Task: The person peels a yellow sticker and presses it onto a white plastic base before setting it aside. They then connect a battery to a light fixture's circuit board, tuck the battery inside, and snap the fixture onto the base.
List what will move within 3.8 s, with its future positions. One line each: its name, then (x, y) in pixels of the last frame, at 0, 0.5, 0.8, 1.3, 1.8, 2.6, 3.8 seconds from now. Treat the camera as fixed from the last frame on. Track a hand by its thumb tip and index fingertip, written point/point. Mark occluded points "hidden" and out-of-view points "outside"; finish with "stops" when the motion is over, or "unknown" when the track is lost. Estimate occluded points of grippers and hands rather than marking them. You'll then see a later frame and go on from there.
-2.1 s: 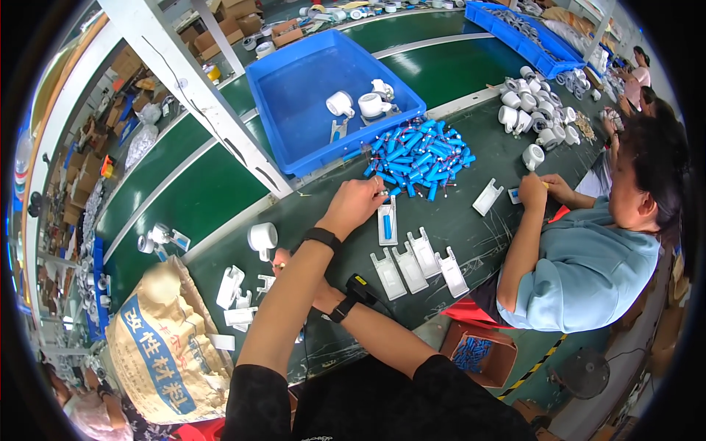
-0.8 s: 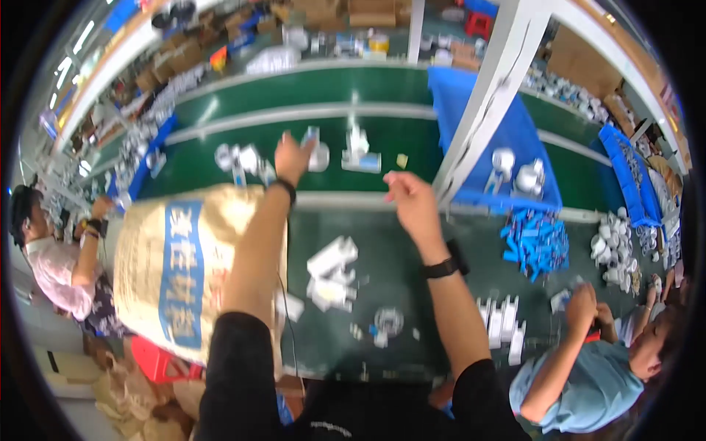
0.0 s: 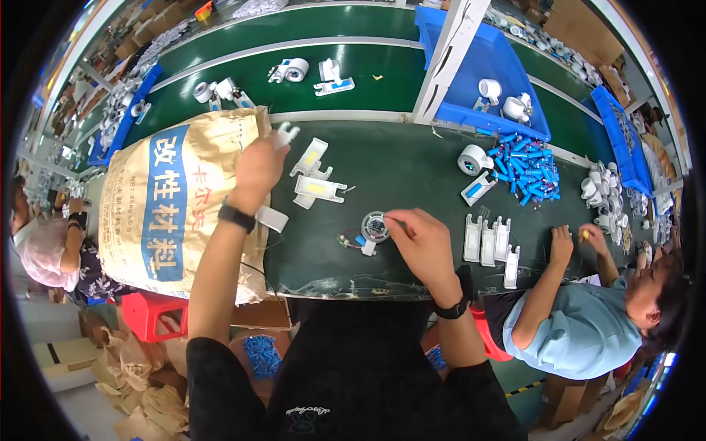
round white light fixture with wired battery: (375, 228) (375, 220) (412, 205) (602, 200) (567, 223) (586, 221) (586, 221)
white plastic base with adhesive strip: (284, 136) (297, 273) (313, 254) (327, 250) (311, 261) (303, 251) (347, 254)
yellow sticker strip: (281, 139) (298, 274) (310, 267) (329, 255) (313, 265) (305, 255) (346, 255)
left hand: (289, 153)/(277, 143) (288, 273)/(285, 254) (306, 256)/(318, 237) (325, 246)/(347, 237) (307, 253)/(327, 242) (291, 248)/(293, 230) (337, 244)/(348, 227)
right hand: (393, 220)/(394, 213) (377, 237)/(386, 203) (415, 228)/(422, 185) (598, 197)/(612, 207) (571, 215)/(574, 230) (366, 212)/(368, 202) (355, 274)/(354, 269)

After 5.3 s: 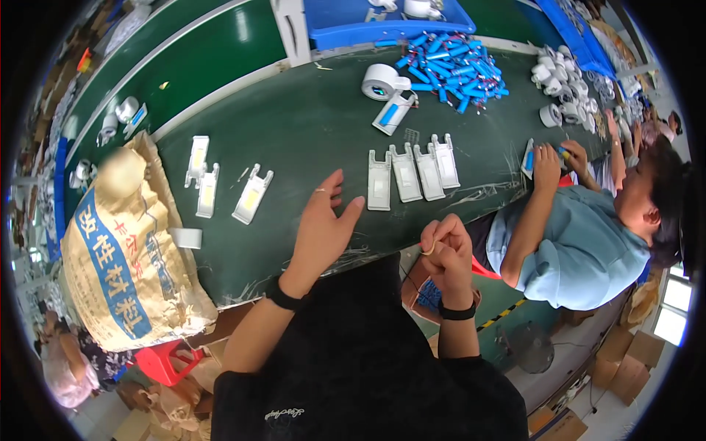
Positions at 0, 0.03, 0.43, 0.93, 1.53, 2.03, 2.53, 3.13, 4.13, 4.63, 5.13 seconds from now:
round white light fixture with wired battery: (550, 115) (550, 115) (550, 115) (550, 115) (550, 115) (550, 115) (550, 115) (550, 115) (300, 155) (265, 170) (231, 144)
white plastic base with adhesive strip: (378, 181) (378, 181) (414, 158) (428, 161) stops
white plastic base with adhesive strip: (253, 195) (253, 195) (253, 195) (253, 195) (295, 214) (283, 230) (281, 229) (330, 237) (408, 163) stops
yellow sticker strip: (252, 200) (252, 200) (252, 200) (252, 200) (296, 222) (287, 235) (287, 233) (399, 262) hidden hidden hidden
left hand: (365, 197)/(346, 169) (365, 198)/(346, 170) (426, 184)/(408, 156) (213, 193)/(185, 186) (292, 226)/(279, 204) (273, 227)/(284, 198) (276, 229)/(281, 198) (323, 233)/(325, 214) (303, 158)/(279, 139) (283, 198)/(258, 144) (244, 168)/(229, 119)
right hand: (433, 240)/(439, 236) (436, 242)/(441, 237) (439, 238)/(432, 243) (338, 212)/(325, 218) (297, 201)/(294, 205) (310, 231)/(309, 216) (304, 254)/(297, 249) (383, 265)/(391, 260) (393, 235)/(379, 237) (321, 208)/(332, 173) (300, 174)/(292, 157)

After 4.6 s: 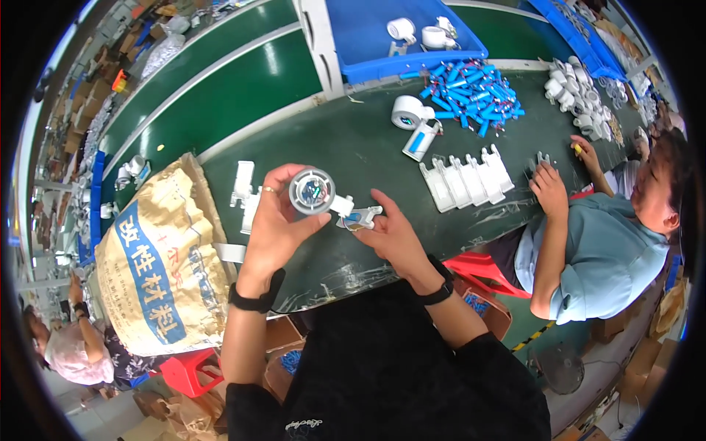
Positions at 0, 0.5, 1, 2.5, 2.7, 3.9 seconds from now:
round white light fixture with wired battery: (312, 192) (265, 173) (278, 149) (257, 149) (256, 150) (222, 103)
left hand: (327, 217)/(304, 170) (291, 191)/(278, 147) (294, 164)/(280, 138) (313, 175)/(316, 173) (313, 175)/(316, 172) (249, 106)/(251, 110)
right hand: (360, 228)/(369, 197) (341, 198)/(333, 183) (348, 151)/(348, 140) (325, 182)/(327, 178) (325, 182)/(329, 178) (413, 130)/(419, 116)

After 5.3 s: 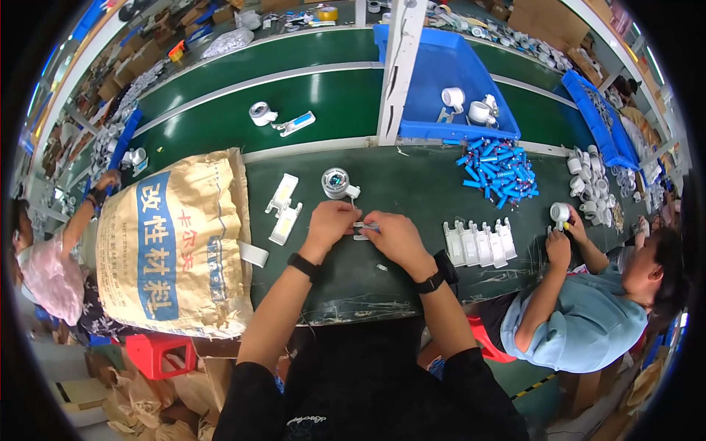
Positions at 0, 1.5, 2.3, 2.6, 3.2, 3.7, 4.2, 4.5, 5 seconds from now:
white light fixture with wired battery base: (336, 184) (335, 179) (324, 175) (320, 175) (315, 144) (297, 97) (288, 77) (261, 120) (261, 120)
white light fixture with wired base: hidden (425, 165) (423, 169) (419, 170) (406, 180) (352, 115) (327, 76) (298, 117) (298, 117)
yellow sticker strip: (285, 191) (285, 191) (285, 191) (285, 191) (285, 191) (285, 191) (285, 191) (285, 191) (305, 220)
left hand: (360, 211)/(355, 213) (352, 207)/(353, 203) (343, 203)/(343, 199) (347, 204)/(349, 203) (341, 151)/(341, 165) (292, 111)/(295, 115) (286, 101)/(280, 106) (281, 144)/(270, 135) (283, 197)/(280, 186)
right hand: (366, 230)/(371, 220) (425, 191)/(431, 181) (438, 197)/(445, 194) (446, 196)/(453, 197) (399, 206)/(409, 206) (332, 165)/(341, 164) (323, 117)/(329, 116) (331, 133)/(337, 122) (332, 201)/(338, 187)

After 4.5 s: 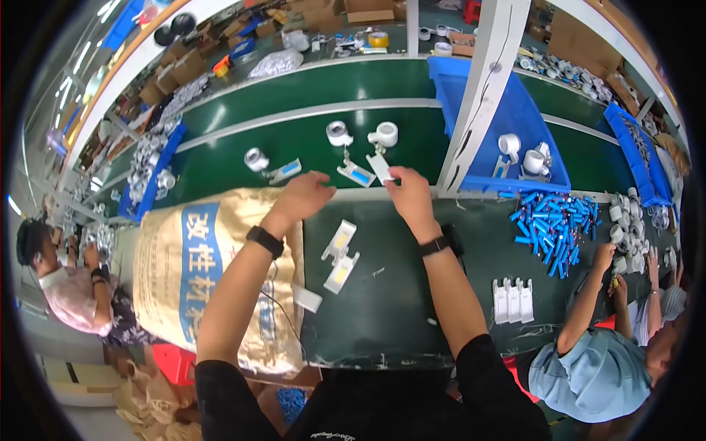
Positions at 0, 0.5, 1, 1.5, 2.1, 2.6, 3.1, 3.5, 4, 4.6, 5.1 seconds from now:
white plastic base with adhesive strip: (340, 240) (341, 247) (392, 333) (403, 346) (403, 341) (413, 333) (404, 343) (404, 345) (447, 337) (451, 342) (513, 317)
yellow sticker strip: (342, 238) (363, 276) (391, 325) (398, 338) (400, 333) (413, 326) (393, 339) (395, 340) (434, 331) (440, 334) (514, 358)
left hand: (333, 191)/(321, 179) (334, 245)/(331, 234) (359, 335)/(381, 296) (391, 350)/(400, 316) (391, 345)/(395, 313) (376, 326)/(399, 313) (379, 331)/(388, 304) (387, 334)/(394, 311) (425, 320)/(434, 306) (431, 322)/(440, 309) (467, 311)/(453, 287)
right hand: (385, 182)/(390, 171) (386, 259)/(392, 243) (400, 317)/(391, 319) (417, 332)/(417, 322) (409, 352)/(404, 347) (424, 326)/(427, 312) (405, 354)/(402, 348) (402, 355)/(402, 351) (441, 348)/(442, 338) (453, 336)/(454, 330) (509, 354)/(517, 348)

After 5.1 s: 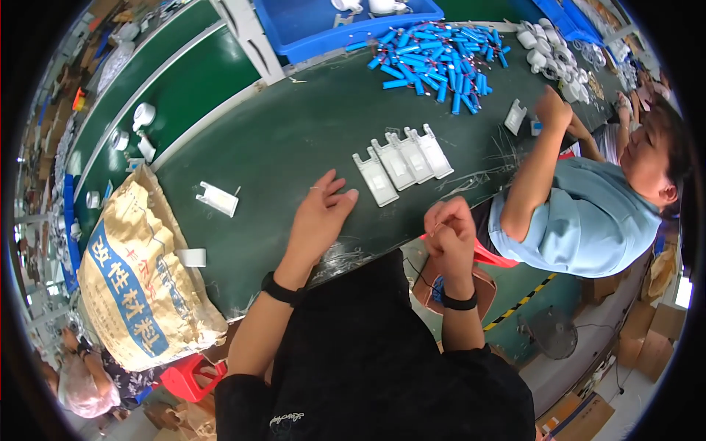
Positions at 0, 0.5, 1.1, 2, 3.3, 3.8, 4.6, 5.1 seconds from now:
white light fixture with wired battery base: hidden (337, 84) (337, 84) (337, 84) (337, 84) (337, 84) (319, 93) (207, 152)
white plastic base with adhesive strip: (217, 198) (217, 198) (220, 212) (246, 241) (264, 252) (381, 167) (401, 165) (401, 165)
yellow sticker strip: (221, 201) hidden hidden (260, 240) (311, 202) (437, 233) hidden hidden
left hand: (354, 190)/(331, 169) (388, 172)/(377, 152) (212, 248)/(215, 233) (244, 238)/(243, 220) (269, 236)/(277, 213) (383, 180)/(367, 158) (325, 106)/(310, 77) (211, 164)/(200, 137)
right hand: (432, 226)/(439, 216) (385, 242)/(375, 237) (240, 218)/(247, 203) (251, 226)/(259, 232) (324, 207)/(324, 205) (446, 220)/(442, 226) (383, 180)/(372, 185) (245, 160)/(252, 142)

